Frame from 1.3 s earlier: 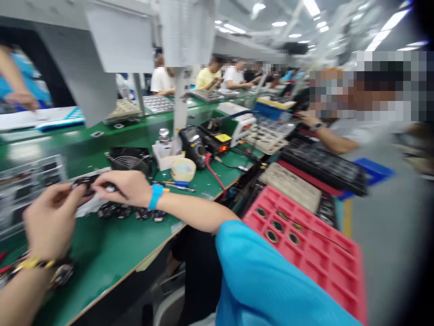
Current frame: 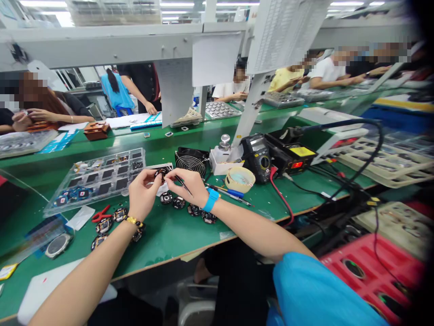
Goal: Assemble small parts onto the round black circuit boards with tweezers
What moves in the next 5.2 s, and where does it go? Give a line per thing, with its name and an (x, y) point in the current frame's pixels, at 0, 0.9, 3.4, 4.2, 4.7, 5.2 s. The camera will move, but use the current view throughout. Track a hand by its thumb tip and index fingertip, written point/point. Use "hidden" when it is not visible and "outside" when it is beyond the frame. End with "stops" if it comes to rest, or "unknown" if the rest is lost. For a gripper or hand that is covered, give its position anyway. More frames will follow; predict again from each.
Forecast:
black metal tweezers: (182, 184) (180, 187) (174, 177) (179, 179) (179, 180) (179, 183)

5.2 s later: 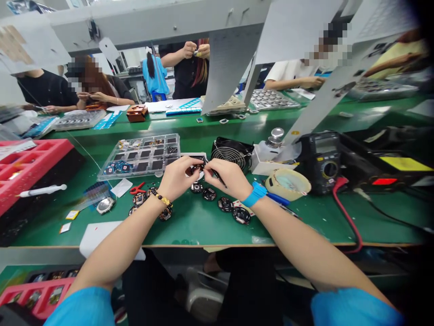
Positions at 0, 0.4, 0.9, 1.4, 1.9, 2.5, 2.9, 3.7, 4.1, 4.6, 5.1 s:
black metal tweezers: (216, 175) (218, 173) (215, 176) (216, 179) (222, 168) (223, 170) (219, 169) (225, 168) (228, 164) (229, 163) (230, 160)
right hand: (207, 173)/(207, 176) (208, 171)/(208, 174) (206, 173)/(206, 177) (206, 175)/(205, 179) (209, 165)/(211, 172) (207, 168)/(208, 174) (200, 174)/(205, 166) (209, 164)/(209, 164) (208, 162)/(212, 161) (210, 160)/(213, 161) (211, 157)/(217, 159)

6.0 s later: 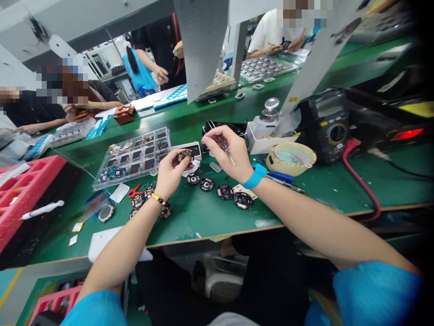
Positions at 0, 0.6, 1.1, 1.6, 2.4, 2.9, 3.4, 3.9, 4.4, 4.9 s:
black metal tweezers: (223, 146) (212, 160) (212, 161) (214, 158) (218, 165) (212, 170) (213, 167) (226, 154) (213, 158) (216, 157)
round black circuit board: (184, 158) (186, 159) (189, 162) (186, 160) (190, 165) (189, 163) stops
left hand: (193, 157)/(191, 153) (192, 159)/(187, 156) (194, 163)/(190, 161) (194, 160)/(187, 159) (200, 166)/(191, 161) (197, 165)/(190, 160) (194, 164)/(192, 161) (198, 163)/(193, 163) (198, 164)/(197, 163) (194, 162)/(191, 163)
right hand: (204, 140)/(205, 141) (197, 156)/(190, 158) (197, 162)/(195, 163) (192, 156)/(194, 161) (199, 159)/(203, 167) (199, 160)/(200, 166) (199, 160)/(201, 168) (208, 141)/(204, 150) (194, 155)/(191, 156) (195, 156)/(194, 159)

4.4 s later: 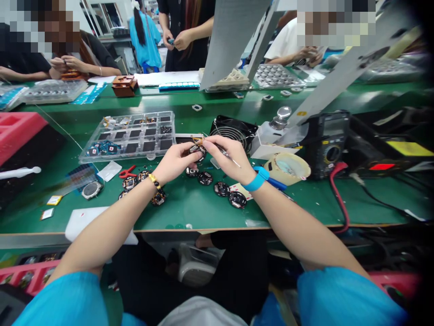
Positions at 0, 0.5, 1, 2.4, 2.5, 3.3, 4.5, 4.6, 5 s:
black metal tweezers: (222, 151) (224, 151) (223, 154) (219, 153) (220, 153) (230, 148) (233, 145) (231, 148) (218, 157)
round black circuit board: (197, 152) (195, 150) (194, 152) (195, 151) (195, 150) (197, 148) (194, 187) stops
left hand: (205, 155)/(203, 154) (201, 152)/(196, 153) (199, 153)/(197, 154) (198, 154)/(195, 155) (199, 154)/(195, 156) (205, 152)/(199, 152) (199, 191)/(204, 184) (200, 191)/(203, 186) (206, 159)/(202, 157)
right hand: (204, 144)/(199, 145) (204, 145)/(200, 149) (203, 149)/(201, 154) (205, 151)/(201, 153) (205, 151)/(201, 153) (206, 142)/(203, 147) (219, 134)/(213, 138) (216, 136)/(211, 140) (205, 147)/(202, 150)

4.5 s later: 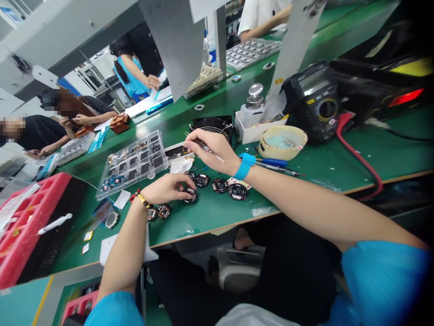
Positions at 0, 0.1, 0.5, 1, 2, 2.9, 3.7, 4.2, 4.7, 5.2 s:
black metal tweezers: (205, 148) (204, 150) (199, 161) (202, 154) (195, 159) (202, 158) (196, 149) (185, 158) (192, 158) (190, 159)
round black circuit board: hidden hidden (160, 199) (160, 199) (160, 199) (153, 197) (171, 159) (169, 162) (175, 169) (173, 170)
left hand: (193, 198)/(198, 189) (195, 196)/(198, 191) (187, 168)/(187, 166) (171, 160)/(172, 155) (135, 143)/(135, 145) (161, 203)/(159, 195) (178, 160)/(173, 160) (177, 160)/(171, 156) (179, 161)/(176, 161) (180, 161)/(176, 164)
right hand: (185, 144)/(187, 147) (185, 146)/(186, 150) (183, 157)/(184, 159) (183, 152)/(184, 158) (184, 158)/(181, 163) (187, 151)/(174, 156) (181, 150)/(183, 156) (178, 164)/(181, 161) (177, 160)/(185, 166) (175, 161)/(191, 168)

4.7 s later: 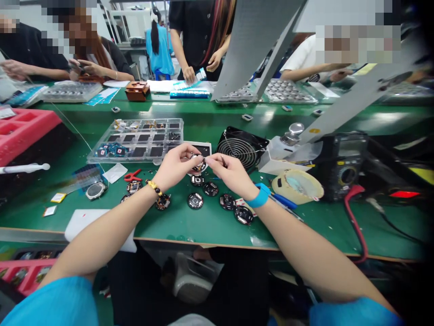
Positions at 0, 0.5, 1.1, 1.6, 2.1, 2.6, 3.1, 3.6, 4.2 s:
black metal tweezers: (219, 162) (219, 163) (220, 160) (219, 164) (220, 164) (215, 167) (216, 167) (215, 166) (216, 170)
left hand: (205, 159)/(200, 157) (205, 159)/(199, 160) (205, 162)/(199, 156) (204, 163)/(199, 157) (203, 164)/(199, 159) (200, 167)/(198, 163) (202, 167)/(199, 163) (201, 165)/(203, 163) (204, 167)/(206, 164)
right hand: (205, 158)/(204, 166) (205, 158)/(212, 172) (206, 156)/(208, 167) (206, 160)/(202, 165) (206, 160)/(202, 166) (206, 166)/(204, 167) (207, 168)/(210, 173) (210, 169)/(206, 165) (209, 170)/(214, 173)

